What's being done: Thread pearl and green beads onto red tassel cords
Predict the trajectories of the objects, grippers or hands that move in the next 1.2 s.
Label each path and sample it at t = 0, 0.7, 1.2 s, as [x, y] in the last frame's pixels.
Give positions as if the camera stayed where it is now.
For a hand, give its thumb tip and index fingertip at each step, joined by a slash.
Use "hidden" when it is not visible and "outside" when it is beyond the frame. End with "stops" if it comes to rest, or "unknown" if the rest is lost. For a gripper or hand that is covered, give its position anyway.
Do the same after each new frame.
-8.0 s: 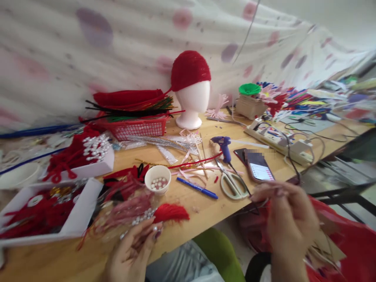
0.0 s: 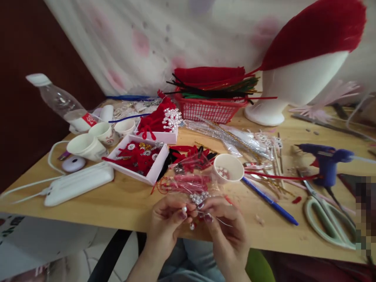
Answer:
left hand: [191, 210]/[182, 206] [194, 202]/[186, 203] [194, 202]/[186, 203]
right hand: [210, 212]/[207, 220] [206, 211]/[203, 213] [206, 211]/[204, 213]

